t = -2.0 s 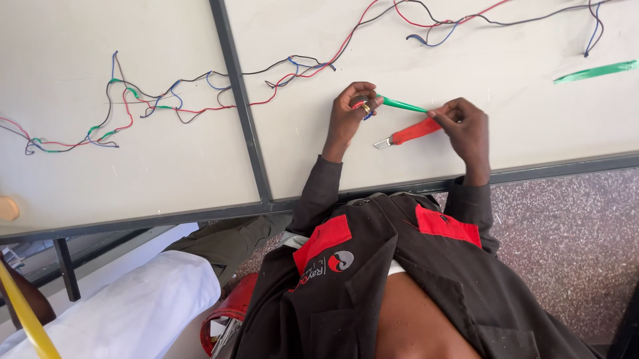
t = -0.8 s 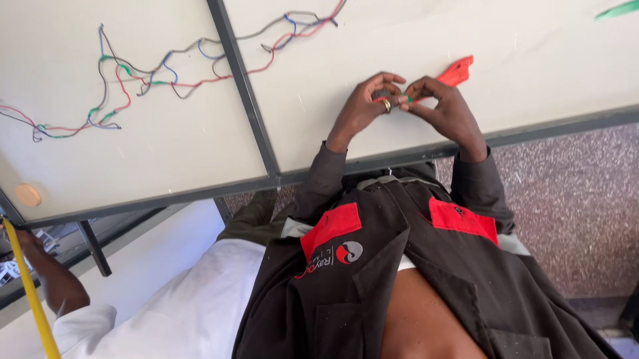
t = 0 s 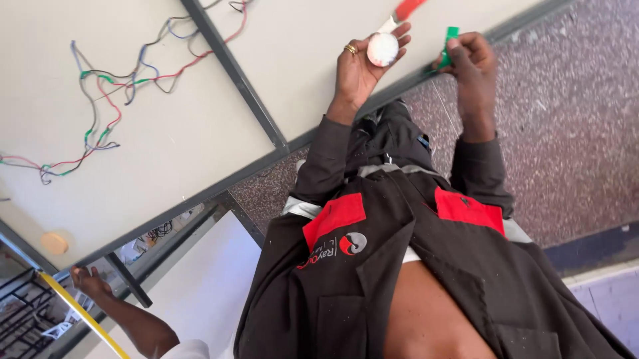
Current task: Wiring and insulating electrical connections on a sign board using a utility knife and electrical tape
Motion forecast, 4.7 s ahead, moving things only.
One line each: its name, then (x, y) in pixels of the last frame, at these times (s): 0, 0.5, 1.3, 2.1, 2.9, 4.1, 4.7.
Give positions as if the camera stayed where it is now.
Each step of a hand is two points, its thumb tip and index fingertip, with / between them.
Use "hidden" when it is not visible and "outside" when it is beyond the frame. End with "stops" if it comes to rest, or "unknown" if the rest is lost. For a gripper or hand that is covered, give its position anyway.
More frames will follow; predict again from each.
roll of electrical tape with red, white and blue label: (382, 49) (373, 82) (323, 84) (218, 126) (189, 177) (192, 255) (121, 333)
strip of green tape: (449, 47) (397, 91) (354, 84) (278, 116) (235, 162) (195, 243) (154, 270)
left hand: (370, 41)/(395, 25) (363, 67)/(382, 65) (336, 72)/(352, 87) (266, 113)/(273, 112) (235, 158)/(236, 147) (216, 255)/(216, 237) (161, 278)/(166, 272)
right hand: (450, 40)/(452, 48) (403, 79)/(388, 81) (355, 73)/(346, 89) (275, 112)/(264, 108) (230, 158)/(253, 170) (193, 243)/(201, 245) (144, 280)/(166, 263)

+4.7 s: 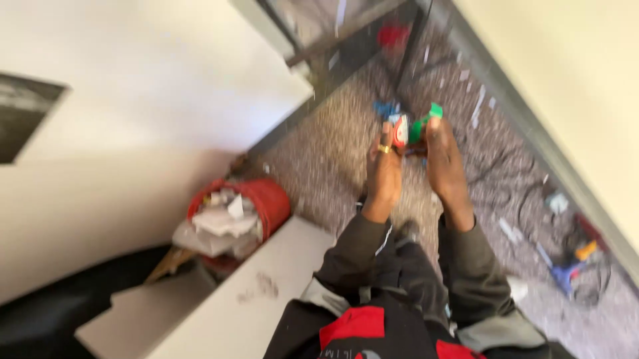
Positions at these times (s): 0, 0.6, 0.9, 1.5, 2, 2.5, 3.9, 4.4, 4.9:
roll of electrical tape with red, white and blue label: (399, 131) (462, 49) (516, 36) outside outside outside stops
strip of green tape: (424, 123) (475, 52) (536, 33) outside outside outside outside outside outside
left hand: (390, 123)/(399, 128) (421, 51)/(447, 50) (444, 24)/(473, 34) (621, 16)/(611, 36) outside outside outside outside outside
right hand: (427, 118)/(415, 128) (491, 46)/(466, 57) (561, 17)/(520, 41) outside outside outside outside outside outside

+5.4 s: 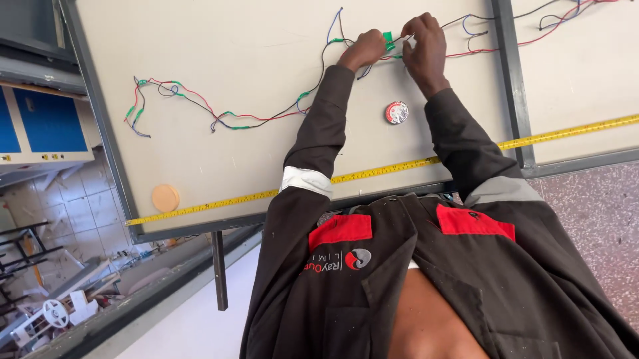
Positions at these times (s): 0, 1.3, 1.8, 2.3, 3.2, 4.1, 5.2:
strip of green tape: (388, 41) (387, 18) (387, 41) (389, 22) (390, 34) (394, 24) (379, 40)
red, black and blue wire harness: (394, 47) (390, 38) (387, 41) (387, 35) (389, 35) (392, 38) (378, 39)
left hand: (378, 44)/(377, 49) (379, 43)/(388, 26) (381, 38)/(380, 41) (375, 39)/(382, 28) (379, 37)/(382, 41) (385, 42)/(397, 28) (378, 32)/(385, 39)
right hand: (409, 44)/(406, 34) (386, 22)/(393, 6) (394, 38)/(391, 21) (396, 20)/(396, 30) (399, 33)/(384, 9) (388, 16)/(403, 23) (376, 38)/(378, 30)

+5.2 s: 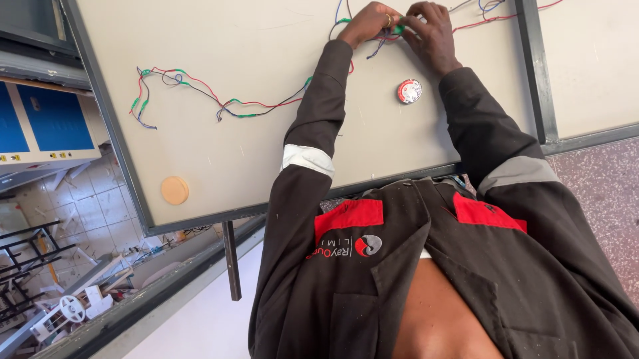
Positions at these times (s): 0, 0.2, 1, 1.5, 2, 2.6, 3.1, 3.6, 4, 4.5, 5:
roll of electrical tape with red, white and blue label: (408, 92) (408, 92) (408, 92) (408, 92) (408, 92) (408, 92) (408, 92) (408, 92) (509, 88) outside outside
strip of green tape: (398, 29) (409, 17) (411, 27) (413, 23) (412, 22) (404, 27) (405, 27) (410, 10) hidden hidden hidden
red, black and blue wire harness: (398, 28) (408, 24) (413, 27) (412, 29) (410, 29) (403, 32) (403, 33) (415, 18) stops
left hand: (397, 20)/(404, 27) (400, 20)/(410, 19) (395, 28)/(407, 24) (404, 25)/(411, 28) (400, 29)/(416, 20) (395, 24)/(407, 33) (403, 25)/(401, 11) (414, 50)/(408, 31) (509, 88)/(504, 66) outside outside
right hand: (397, 27)/(399, 18) (417, 2)/(416, 16) outside (421, 20)/(418, 22) (412, 15)/(429, 25) (406, 22)/(410, 24) (412, 20)/(417, 31) unknown

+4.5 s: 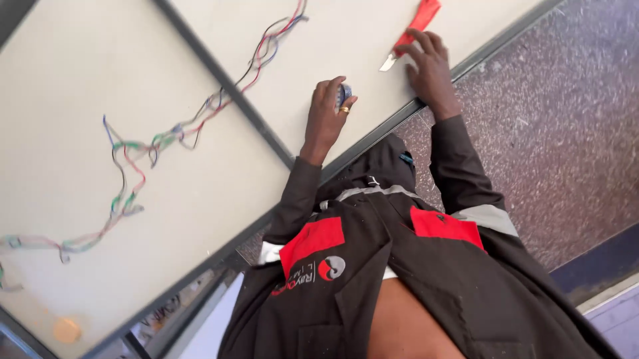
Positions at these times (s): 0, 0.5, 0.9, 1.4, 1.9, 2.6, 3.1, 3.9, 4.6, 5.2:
roll of electrical tape with red, white and blue label: (342, 97) (370, 52) (364, 53) (364, 53) (364, 53) (364, 53) (364, 53) (364, 53) hidden hidden
strip of green tape: hidden outside outside outside outside (254, 152) (237, 183) (203, 131) stops
red, black and blue wire harness: (170, 138) (170, 138) (170, 138) (170, 138) (170, 138) (170, 138) (170, 138) (210, 123) (201, 125) (200, 123)
left hand: (354, 101)/(345, 80) (383, 45)/(371, 29) (425, 0)/outside (453, 15)/(449, 6) (390, 18)/(433, 16) (239, 149)/(243, 139) (237, 176)/(240, 174) (210, 121)/(201, 123) (188, 125)/(187, 128) (190, 122)/(196, 115)
right hand: (413, 68)/(398, 52) outside outside outside outside (289, 150)/(295, 150) (240, 186)/(243, 176) (206, 125)/(212, 128) (200, 119)/(200, 117) (198, 123)/(201, 124)

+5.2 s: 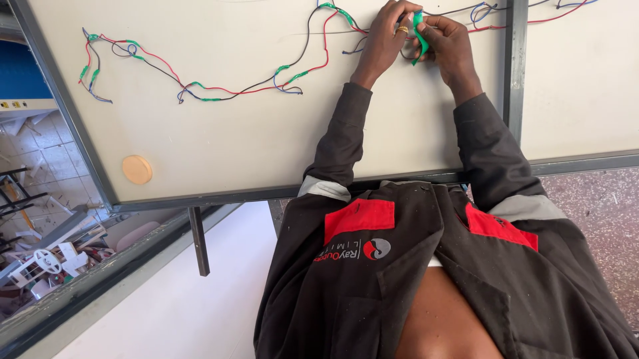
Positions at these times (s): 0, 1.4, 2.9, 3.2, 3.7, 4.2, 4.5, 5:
strip of green tape: (419, 35) outside (406, 7) outside outside outside outside outside
red, black and blue wire harness: (408, 25) (405, 7) (400, 10) (398, 2) (409, 2) outside (403, 1) (407, 1)
left hand: (408, 17)/(420, 12) outside (396, 2)/(394, 5) outside outside outside outside/(397, 1) (406, 0)/outside
right hand: (418, 24)/(414, 27) outside unknown

